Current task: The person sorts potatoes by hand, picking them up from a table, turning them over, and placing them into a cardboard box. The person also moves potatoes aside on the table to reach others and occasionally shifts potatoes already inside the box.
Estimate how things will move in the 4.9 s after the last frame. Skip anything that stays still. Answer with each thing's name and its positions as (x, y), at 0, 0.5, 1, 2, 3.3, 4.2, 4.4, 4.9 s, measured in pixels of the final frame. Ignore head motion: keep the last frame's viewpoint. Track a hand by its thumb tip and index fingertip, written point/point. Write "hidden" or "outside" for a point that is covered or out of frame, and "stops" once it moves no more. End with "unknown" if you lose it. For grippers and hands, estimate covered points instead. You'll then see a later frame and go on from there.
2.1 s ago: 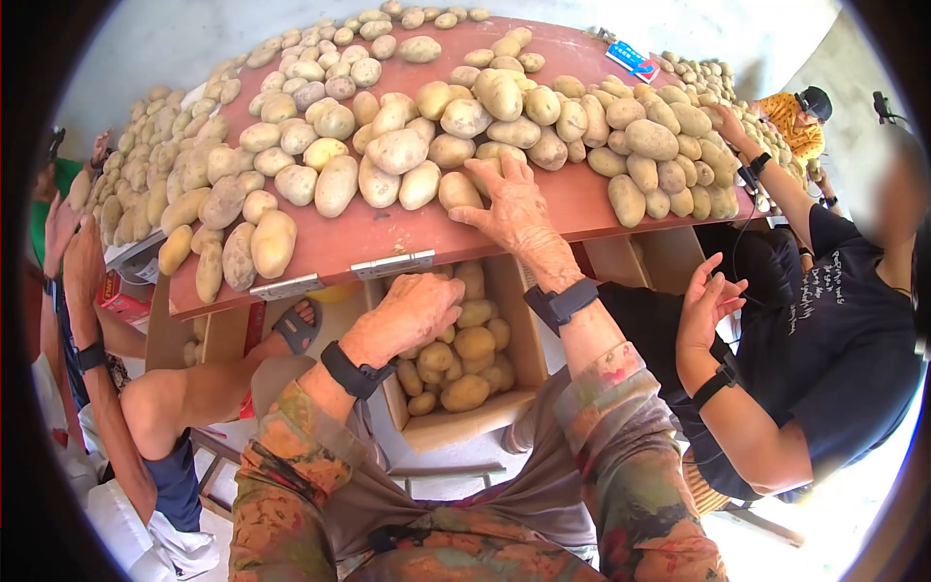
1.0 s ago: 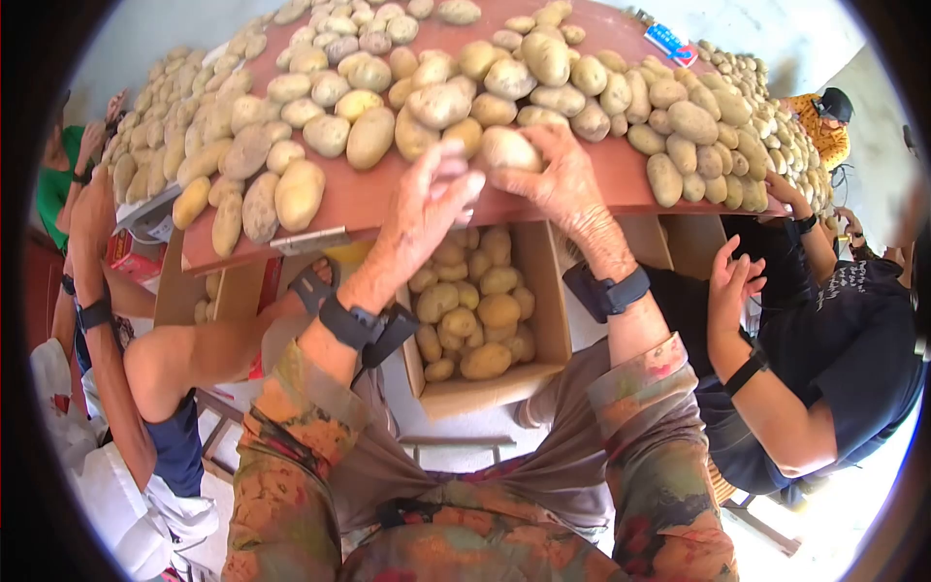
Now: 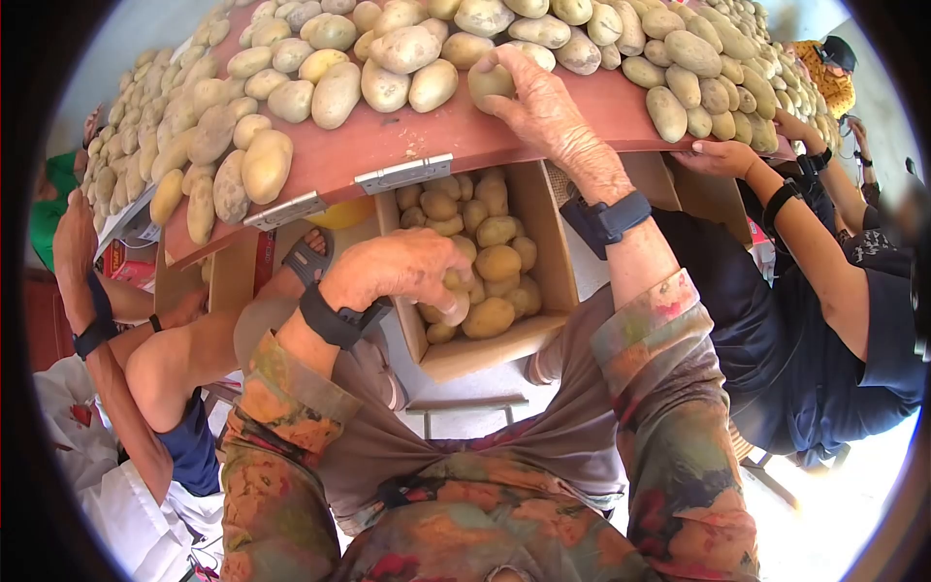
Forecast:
oval tan potato: (452, 304) (459, 278) (459, 278) hidden hidden hidden hidden hidden
rounded tan potato: (490, 84) (479, 127) (522, 262) hidden hidden hidden hidden hidden
pale oval potato: (432, 84) (432, 84) (432, 84) (430, 85) (476, 213) hidden hidden hidden
yellowish oval potato: (384, 86) (384, 86) (384, 86) (384, 86) (384, 86) (468, 139) (479, 189) hidden
large pale potato: (404, 49) (404, 49) (404, 49) (400, 50) (383, 78) stops
left hand: (451, 307)/(455, 278) (437, 256)/(430, 247) (462, 251)/(458, 231) (389, 105)/(402, 99) (394, 116)/(392, 94) (390, 115)/(390, 95) (391, 116)/(386, 96) (388, 116)/(382, 88)
right hand: (487, 101)/(486, 70) (481, 143)/(466, 105) (522, 263)/(504, 245) (424, 82)/(411, 14) (453, 194)/(476, 200) (464, 158)/(469, 121) (477, 211)/(474, 182) (481, 127)/(467, 97)

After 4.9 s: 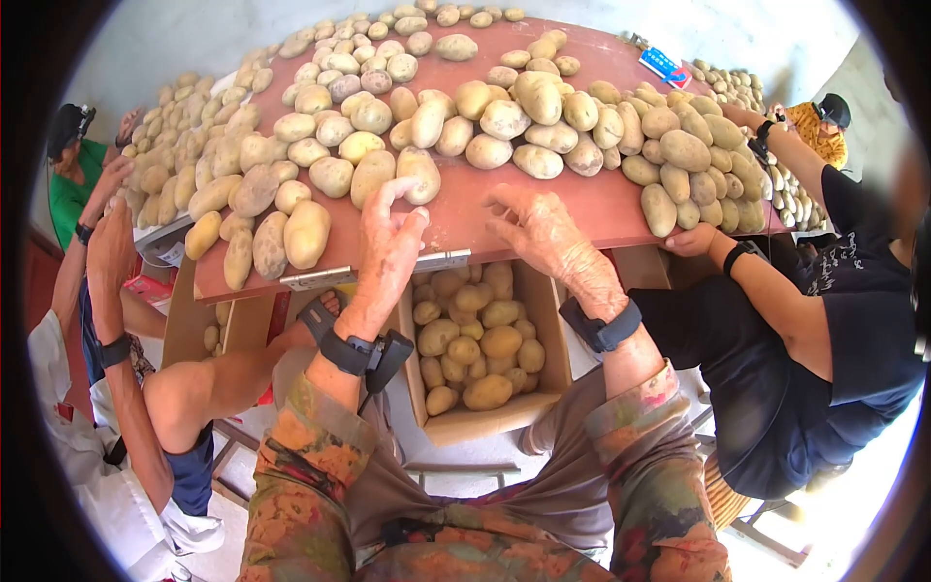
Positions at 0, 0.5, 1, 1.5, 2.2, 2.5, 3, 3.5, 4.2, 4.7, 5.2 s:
large pale potato: (417, 175) (419, 175) (447, 190) (478, 203) (516, 303) (483, 315) (483, 315) (483, 315) hidden hidden hidden
long tan potato: (372, 178) (372, 178) (372, 178) (374, 169) (378, 169) (375, 171) (382, 184) (448, 221) (501, 294) hidden hidden
left hand: (420, 212)/(416, 184) (427, 210)/(412, 175) (436, 218)/(428, 187) (395, 198)/(390, 169) (386, 216)/(392, 174) (382, 227)/(392, 189) (381, 209)/(392, 188) (419, 220)/(426, 200) (458, 287)/(462, 284) (371, 229)/(369, 202) (323, 246)/(316, 204)
right hand: (497, 230)/(487, 201) (440, 205)/(435, 168) (444, 218)/(447, 167) (482, 189)/(485, 169) (517, 300)/(508, 289) (509, 306)/(500, 291) (489, 292)/(480, 269) (475, 250)/(465, 191) (509, 296)/(514, 281) (493, 298)/(487, 276) (439, 293)/(444, 281)

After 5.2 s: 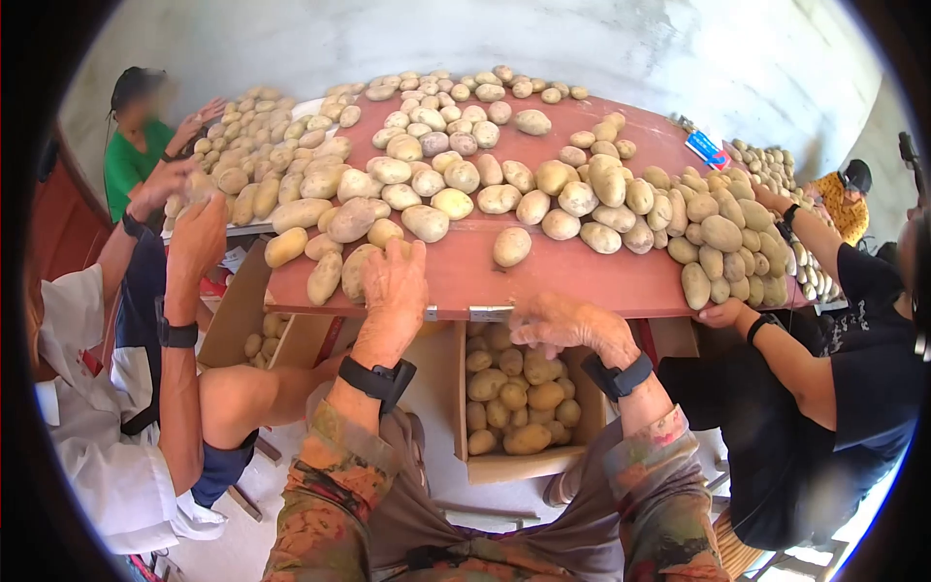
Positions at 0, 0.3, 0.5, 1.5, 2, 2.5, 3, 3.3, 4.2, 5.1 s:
large yellow potato: (393, 274) (449, 283) (461, 292) (459, 293) (494, 298) (509, 338) (535, 373) (567, 366) (580, 377) (549, 361)
small pale oval potato: (511, 246) (512, 246) (509, 247) (522, 252) (537, 282) (572, 364) hidden hidden hidden hidden
left hand: (415, 283)/(415, 245) (459, 303)/(458, 264) (474, 315)/(477, 272) (475, 315)/(478, 270) (502, 320)/(510, 274) (520, 316)/(545, 306) (554, 365)/(563, 343) (565, 375)/(578, 339) (529, 319)/(541, 313) (538, 303)/(546, 301)
right hand: (520, 338)/(521, 330) (518, 290)/(513, 269) (513, 288)/(507, 259) (525, 267)/(527, 242) (539, 289)/(530, 275) (570, 377)/(571, 368) (572, 381)/(563, 355) (580, 365)/(558, 335) (568, 374)/(581, 353) (564, 343)/(562, 322)

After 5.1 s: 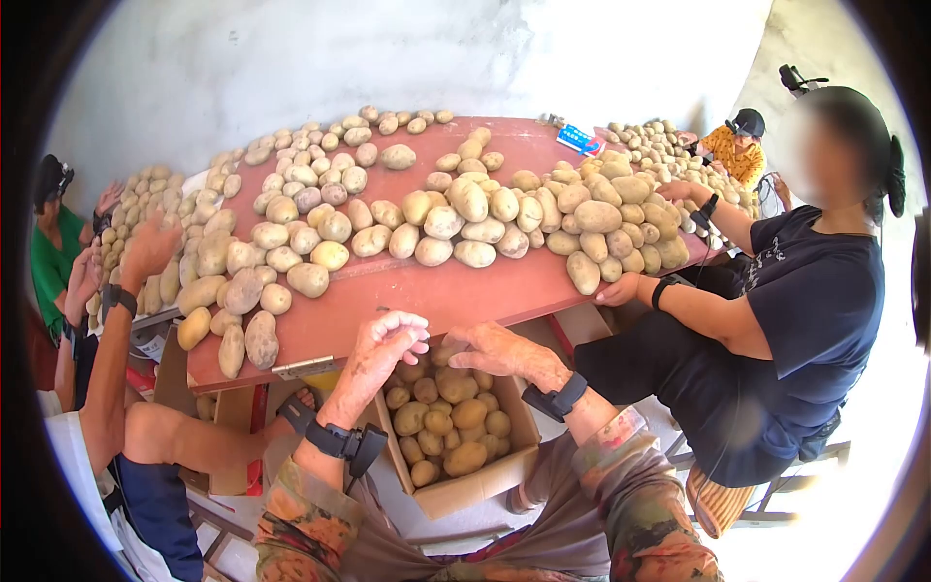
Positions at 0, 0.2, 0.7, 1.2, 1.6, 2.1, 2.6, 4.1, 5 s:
large oblong tan potato: (468, 199) (468, 199) (468, 199) (468, 199) (468, 199) (471, 200) (471, 201) (445, 333) hidden
left hand: (415, 331)/(424, 327) (419, 331)/(427, 329) (422, 315)/(433, 313) (428, 325)/(436, 324) (451, 335)/(458, 333) (454, 338)/(462, 334) (444, 337)/(454, 333) (440, 327)/(444, 313) (480, 375)/(489, 374)
right hand: (456, 361)/(450, 342) (458, 337)/(453, 323) (496, 243)/(505, 211) (486, 233)/(503, 188) (486, 244)/(495, 206) (466, 239)/(472, 195) (471, 243)/(463, 212) (448, 296)/(436, 276) (541, 221)/(544, 210)

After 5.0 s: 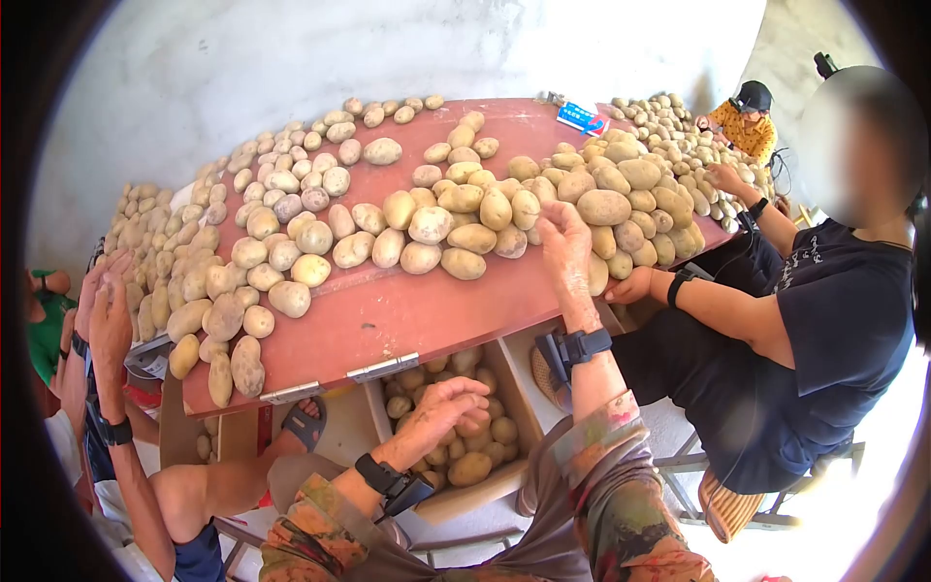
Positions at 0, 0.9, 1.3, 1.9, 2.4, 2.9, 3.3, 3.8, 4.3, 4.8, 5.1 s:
oblong brownish potato: hidden hidden hidden (489, 277) (475, 311) (488, 337) (487, 360) (477, 402) (477, 402) (477, 402) hidden
pale yellow oblong potato: (471, 239) (470, 250) (472, 273) (432, 319) (432, 319) (432, 319) (432, 319) (432, 319) (434, 316) (431, 351) (434, 393)
blemished pale potato: (463, 263) (458, 269) (442, 281) stops
pinkish scuffed potato: (509, 242) (501, 230) (498, 226) (502, 236) stops
left hand: (475, 397)/(486, 393) (465, 389)/(475, 384) (466, 392)/(477, 386) (455, 376)/(463, 364) (439, 360)/(438, 347) (420, 349)/(419, 333) (422, 347)/(413, 324) (419, 349)/(411, 325) (421, 349)/(418, 325) (375, 325)/(380, 309) (382, 327)/(390, 314)
right hand: (538, 219)/(542, 205) (478, 243)/(485, 220) (470, 249)/(470, 224) (484, 275)/(490, 257) (462, 305)/(463, 281) (464, 328)/(466, 312) (464, 353)/(454, 328) (483, 367)/(480, 353) (437, 339)/(431, 300) (438, 365)/(425, 346) (441, 405)/(423, 382)

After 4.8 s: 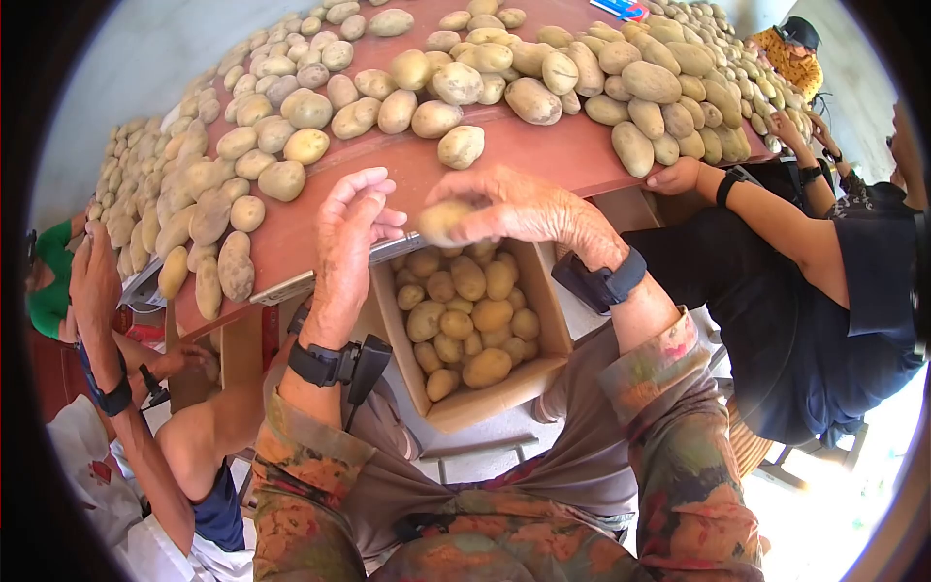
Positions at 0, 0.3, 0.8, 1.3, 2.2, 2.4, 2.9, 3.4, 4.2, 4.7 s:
pale yellow oblong potato: (447, 223) (450, 277) hidden hidden hidden hidden hidden hidden hidden hidden
blemished pale potato: (461, 145) (461, 145) (461, 145) (461, 145) (461, 145) (461, 145) (445, 117) (492, 229) hidden hidden
left hand: (377, 193)/(384, 174) (385, 194)/(395, 180) (396, 199)/(406, 188) (476, 332)/(487, 323) (506, 313)/(511, 301) (501, 204)/(497, 157) (472, 169)/(489, 132) (511, 250)/(516, 198) (418, 290)/(411, 279) (488, 227)/(497, 219)
right hand: (456, 238)/(440, 217) (458, 291)/(437, 263) (469, 253)/(455, 222) (532, 187)/(529, 153) (576, 211)/(572, 196) (579, 213)/(576, 199) (560, 222)/(556, 201) (552, 227)/(549, 202) (541, 232)/(542, 214) (525, 235)/(525, 217)

